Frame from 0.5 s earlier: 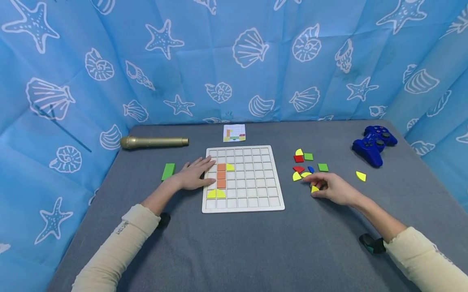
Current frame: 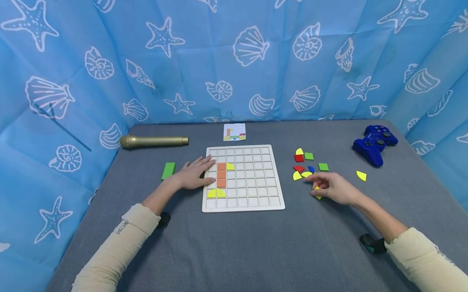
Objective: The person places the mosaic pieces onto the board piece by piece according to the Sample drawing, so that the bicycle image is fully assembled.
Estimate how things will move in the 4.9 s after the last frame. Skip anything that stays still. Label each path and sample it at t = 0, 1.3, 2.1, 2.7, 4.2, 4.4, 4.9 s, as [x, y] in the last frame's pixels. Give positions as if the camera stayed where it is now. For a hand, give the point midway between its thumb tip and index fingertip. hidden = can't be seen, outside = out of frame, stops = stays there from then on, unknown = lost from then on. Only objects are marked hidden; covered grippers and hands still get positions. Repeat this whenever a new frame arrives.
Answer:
yellow quarter-circle mosaic piece: [317, 192] [316, 192] [300, 187] [278, 182] [235, 193] [229, 195] [217, 199]
right hand: [313, 187] [318, 190] [305, 186] [282, 182] [239, 194] [235, 196] [222, 201]

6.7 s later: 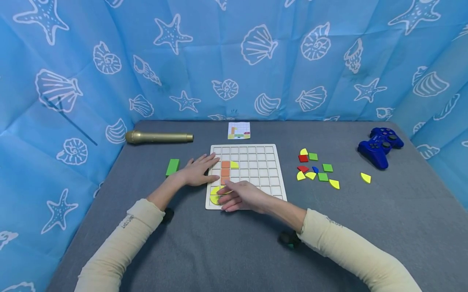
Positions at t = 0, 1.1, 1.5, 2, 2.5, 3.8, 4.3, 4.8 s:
yellow quarter-circle mosaic piece: [335, 184] [335, 184] [335, 184] [335, 184] [335, 184] [336, 182] [331, 174] [302, 176]
right hand: [226, 189] [272, 178] [298, 176] [335, 165] [344, 166] [338, 182] [334, 173] [308, 175]

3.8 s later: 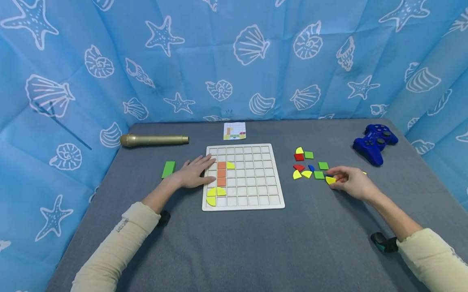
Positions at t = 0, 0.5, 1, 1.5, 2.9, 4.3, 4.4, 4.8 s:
yellow quarter-circle mosaic piece: [331, 180] [326, 172] [297, 175] [270, 185] [223, 200] stops
right hand: [333, 180] [329, 171] [304, 174] [275, 184] [227, 199] [227, 196] [228, 196] [239, 190]

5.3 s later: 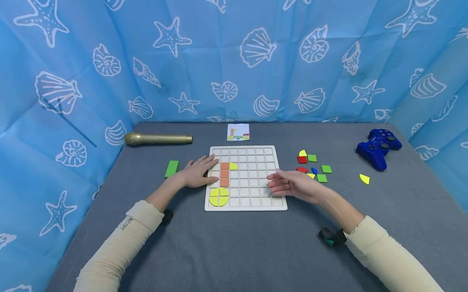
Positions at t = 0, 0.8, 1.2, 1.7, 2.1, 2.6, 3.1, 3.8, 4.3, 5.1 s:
green square mosaic piece: [322, 178] [322, 178] [322, 178] [322, 178] [322, 178] [320, 180] [321, 182] [323, 173] [305, 176] [274, 180]
right hand: [276, 176] [328, 169] [337, 166] [332, 162] [327, 164] [324, 176] [323, 180] [324, 172] [308, 174] [278, 179]

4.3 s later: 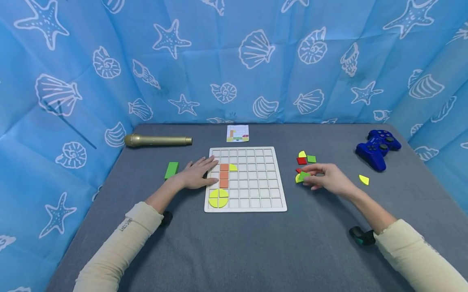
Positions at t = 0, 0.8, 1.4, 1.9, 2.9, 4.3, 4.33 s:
green square mosaic piece: [304, 177] [273, 181] [251, 186] [238, 191] [234, 193] stops
right hand: [307, 175] [277, 180] [255, 185] [241, 190] [239, 188] [300, 165] [303, 163]

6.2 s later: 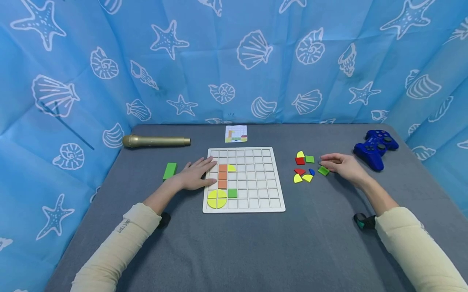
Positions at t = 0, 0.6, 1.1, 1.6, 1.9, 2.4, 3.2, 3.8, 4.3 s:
green square mosaic piece: [323, 170] [322, 171] [325, 168] [316, 166] [305, 168] [287, 174] [257, 188] [245, 192] [243, 193]
right hand: [326, 159] [325, 168] [326, 167] [321, 164] [312, 166] [295, 173] [263, 186] [250, 192] [249, 190]

